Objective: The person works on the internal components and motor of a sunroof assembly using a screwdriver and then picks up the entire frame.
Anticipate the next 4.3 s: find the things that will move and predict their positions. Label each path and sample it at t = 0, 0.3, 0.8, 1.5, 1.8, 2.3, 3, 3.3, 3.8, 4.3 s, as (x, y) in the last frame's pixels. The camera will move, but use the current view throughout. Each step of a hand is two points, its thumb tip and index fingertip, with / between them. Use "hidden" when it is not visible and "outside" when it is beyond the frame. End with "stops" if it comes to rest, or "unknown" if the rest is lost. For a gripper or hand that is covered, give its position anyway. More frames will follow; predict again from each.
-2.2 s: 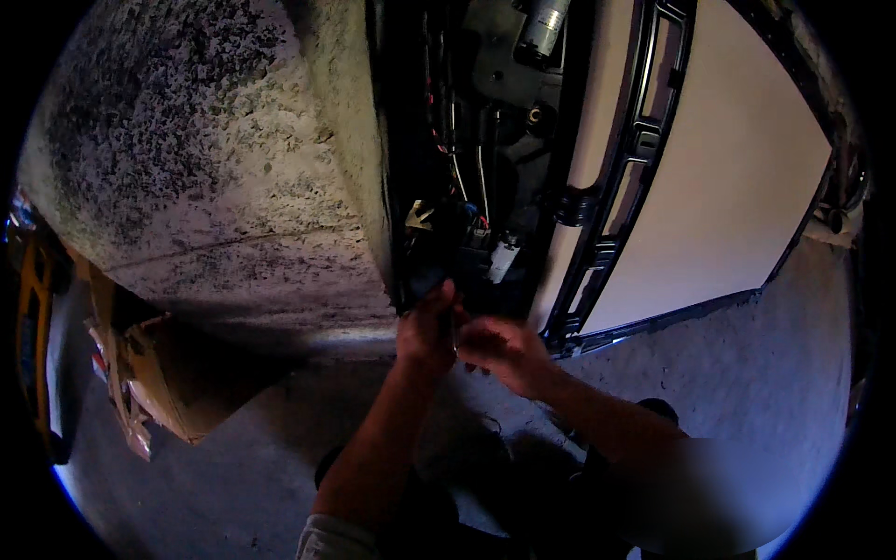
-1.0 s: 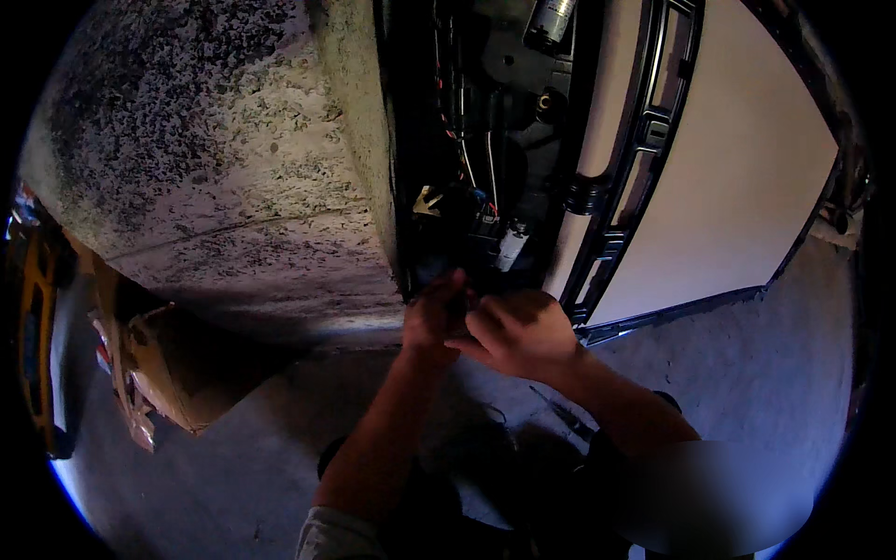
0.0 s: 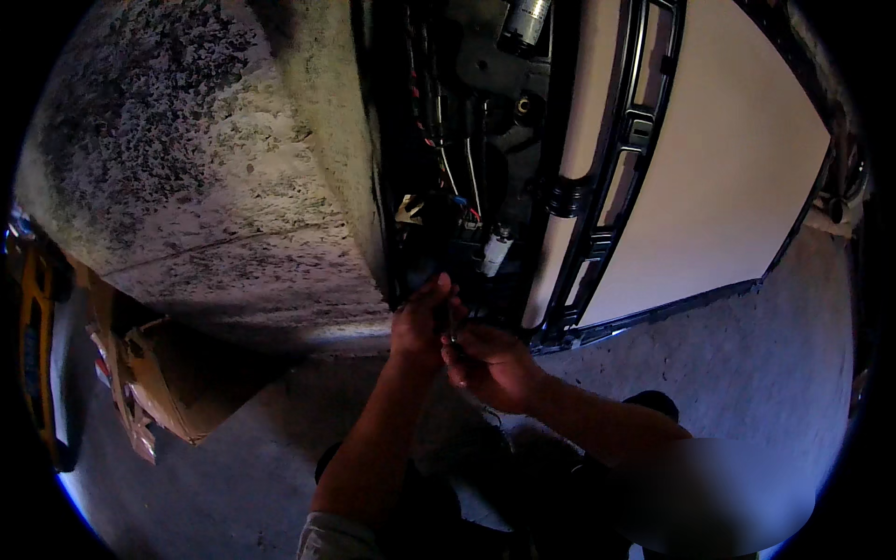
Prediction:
dark-handled screwdriver: (455, 340) (456, 335) (454, 334) (461, 322) (464, 324) (455, 334) (449, 341) (447, 327) (456, 322) (457, 327)
left hand: (442, 281)/(446, 284) (439, 282)/(443, 283) (442, 284)/(448, 279) (445, 289)/(444, 281) (441, 284)/(438, 271) (437, 292)/(435, 280) (440, 285)/(438, 270) (440, 282)/(436, 268) (443, 283)/(442, 275) (442, 276)/(443, 284)
right hand: (466, 337)/(446, 341) (466, 354)/(449, 331) (457, 350)/(463, 331) (463, 346)/(474, 336) (456, 337)/(461, 343) (466, 349)/(446, 327) (455, 363)/(453, 341) (442, 353)/(446, 331) (447, 357)/(465, 329) (462, 325)/(448, 339)

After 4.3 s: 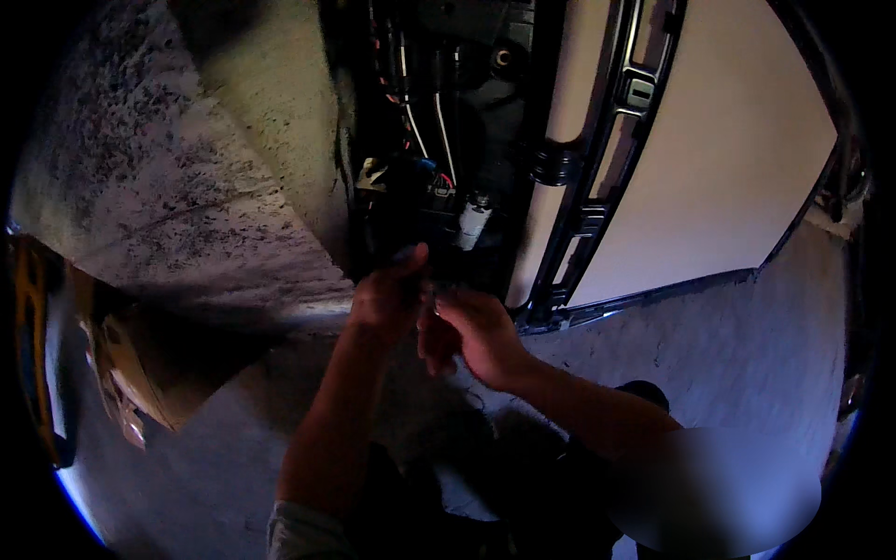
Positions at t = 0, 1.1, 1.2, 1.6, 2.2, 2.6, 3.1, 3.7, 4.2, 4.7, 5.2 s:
dark-handled screwdriver: (433, 305) (445, 313) (444, 314) (432, 321) (425, 323) (424, 305) (454, 285) (461, 282) (453, 295) (468, 288) (474, 291)
left hand: (420, 248)/(421, 257) (414, 254)/(421, 237) (414, 255)/(421, 236) (411, 264)/(418, 240) (417, 255)/(424, 258) (420, 256)/(428, 257) (448, 247)/(459, 251) (448, 242)/(460, 241) (428, 245)/(447, 238) (429, 246)/(457, 241) (443, 240)/(463, 240)
right hand: (438, 303)/(423, 318) (435, 342)/(427, 318) (433, 344)/(426, 319) (431, 341)/(420, 322) (426, 342)/(428, 320) (425, 343)/(424, 322) (443, 342)/(452, 324) (452, 313)/(463, 297) (459, 306)/(441, 282) (468, 300)/(462, 268) (462, 298)/(457, 270)

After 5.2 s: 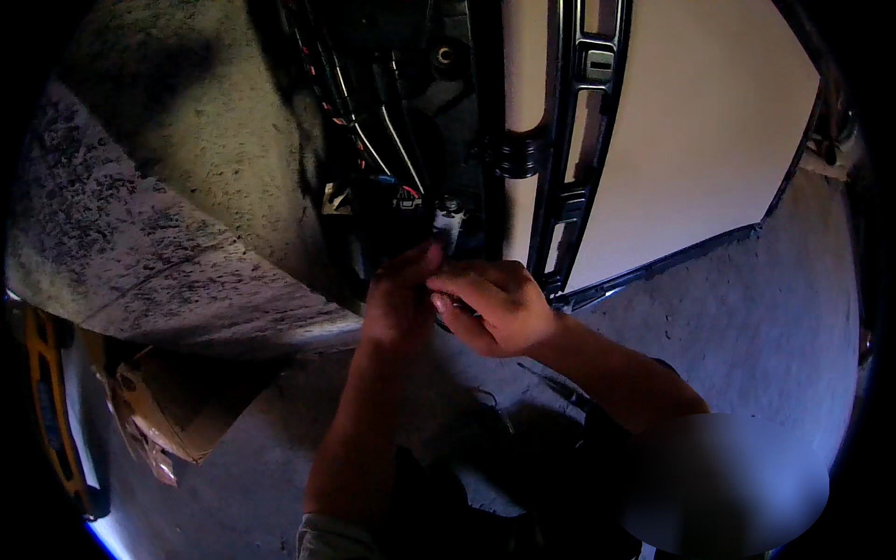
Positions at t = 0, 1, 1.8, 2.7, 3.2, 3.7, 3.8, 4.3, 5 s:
dark-handled screwdriver: (451, 301) (461, 298) (447, 276) (460, 276) (462, 290) (457, 357) (439, 362) (453, 343) (450, 339)
left hand: (417, 251)/(439, 247) (420, 251)/(435, 246) (412, 252)/(428, 250) (411, 253)/(437, 238) (431, 244)/(450, 238) (441, 304)/(446, 306) (432, 308)/(436, 311) (440, 293)/(441, 282) (437, 289)/(437, 277)
right hand: (440, 310)/(430, 283) (440, 306)/(439, 281) (456, 303)/(438, 294) (455, 286)/(470, 285) (447, 290)/(476, 290) (454, 362)/(462, 360) (441, 369)/(445, 367) (449, 354)/(448, 356) (448, 349)/(447, 353)

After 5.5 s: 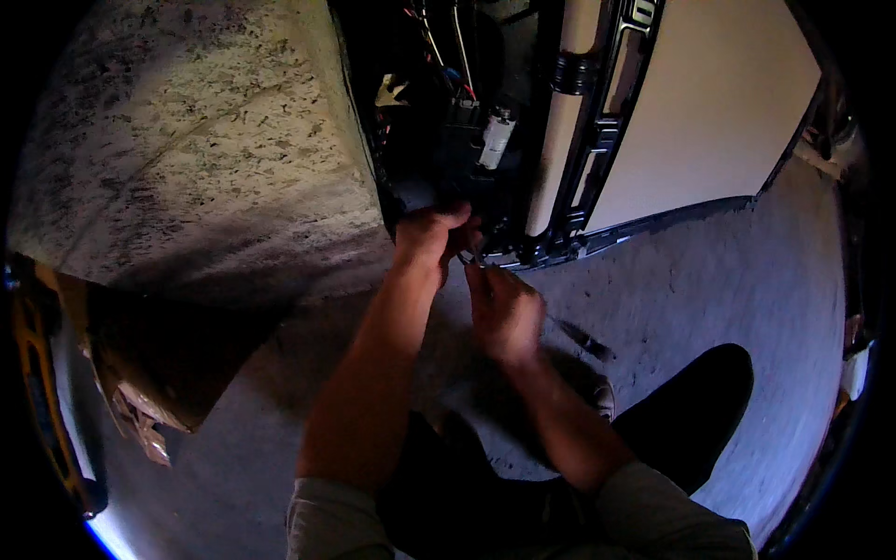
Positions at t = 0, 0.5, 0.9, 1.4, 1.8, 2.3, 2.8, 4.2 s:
dark-handled screwdriver: (479, 266) (477, 259) (474, 256) (470, 263) (476, 259) (470, 250) (473, 234) (492, 228)
left hand: (467, 206)/(465, 204) (466, 204)/(467, 207) (463, 209)/(463, 210) (466, 209)/(460, 211) (467, 207)/(463, 212) (454, 197)/(460, 200) (461, 187)/(465, 183) (484, 188)/(494, 193)
right hand: (476, 269)/(481, 284) (467, 278)/(477, 268) (487, 281)/(476, 269) (468, 290)/(473, 276) (471, 287)/(471, 273) (475, 276)/(474, 265) (472, 256)/(470, 246) (471, 273)/(479, 255)

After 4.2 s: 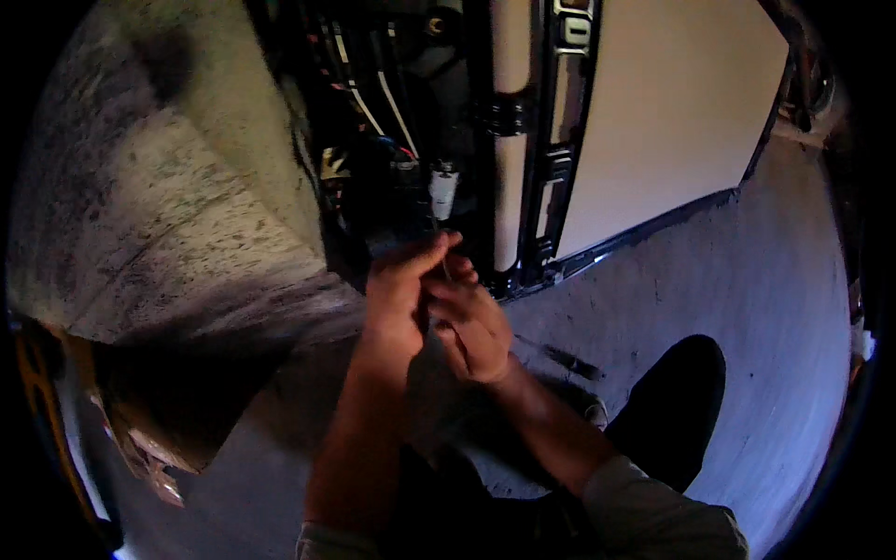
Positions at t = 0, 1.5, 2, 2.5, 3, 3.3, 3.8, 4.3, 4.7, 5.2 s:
dark-handled screwdriver: (448, 277) (439, 245) (443, 230) (435, 234) (440, 234) (438, 236) (450, 235) (537, 279) (562, 288) (560, 340)
left hand: (437, 239)/(451, 241) (412, 212)/(429, 212) (424, 209)/(435, 232) (422, 206)/(425, 236) (423, 216)/(441, 228) (424, 213)/(437, 219) (430, 205)/(437, 222) (499, 238)/(520, 268) (388, 248)/(385, 250) (407, 239)/(374, 227)
right hand: (431, 322)/(435, 305) (435, 289)/(458, 271) (454, 284)/(467, 279) (436, 280)/(460, 269) (445, 289)/(462, 286) (458, 294)/(470, 293) (447, 277)/(467, 284) (541, 293)/(547, 299) (563, 307)/(562, 304) (559, 362)/(564, 352)

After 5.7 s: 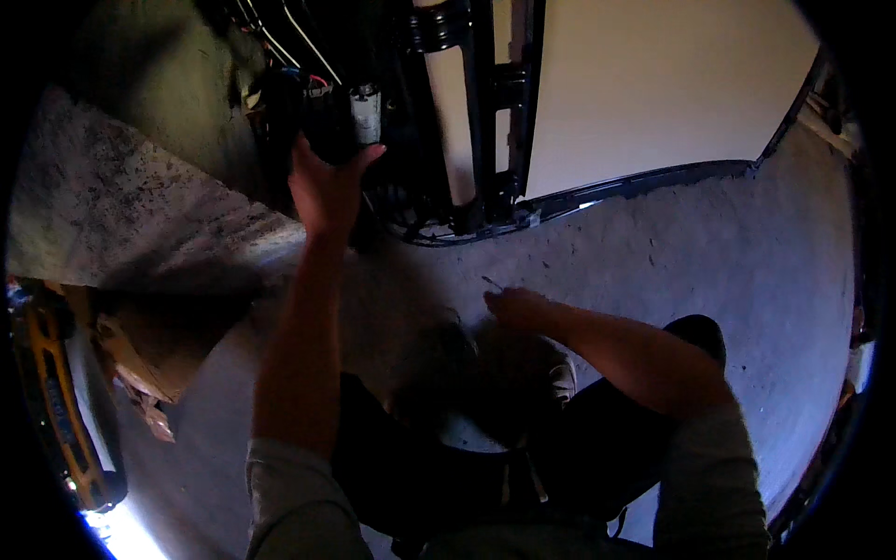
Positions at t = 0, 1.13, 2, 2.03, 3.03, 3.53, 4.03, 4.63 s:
dark-handled screwdriver: (501, 291) (468, 326) (506, 286) (509, 283) (396, 319) hidden hidden hidden
screwdriver with black handle: (536, 312) (536, 312) hidden hidden (528, 298) (486, 320) hidden hidden
black sunroof motor: (332, 141) (446, 331) (465, 266) (467, 265) (416, 273) (394, 360) (381, 360) (390, 341)
slim metal wrench: hidden hidden (514, 301) (516, 300) (380, 337) (387, 411) (376, 413) (380, 390)
left hand: (374, 147)/(313, 128) (447, 330)/(446, 322) (487, 282)/(465, 236) (490, 278)/(465, 230) (439, 284)/(441, 282) (412, 372)/(405, 355) (400, 366)/(397, 362) (406, 340)/(405, 335)
right hand: (497, 324)/(494, 307) (457, 322)/(462, 318) (484, 248)/(481, 249) (488, 240)/(484, 242) (519, 285)/(526, 279) (473, 330)/(475, 324) (448, 362)/(452, 350) (429, 339)/(429, 331)

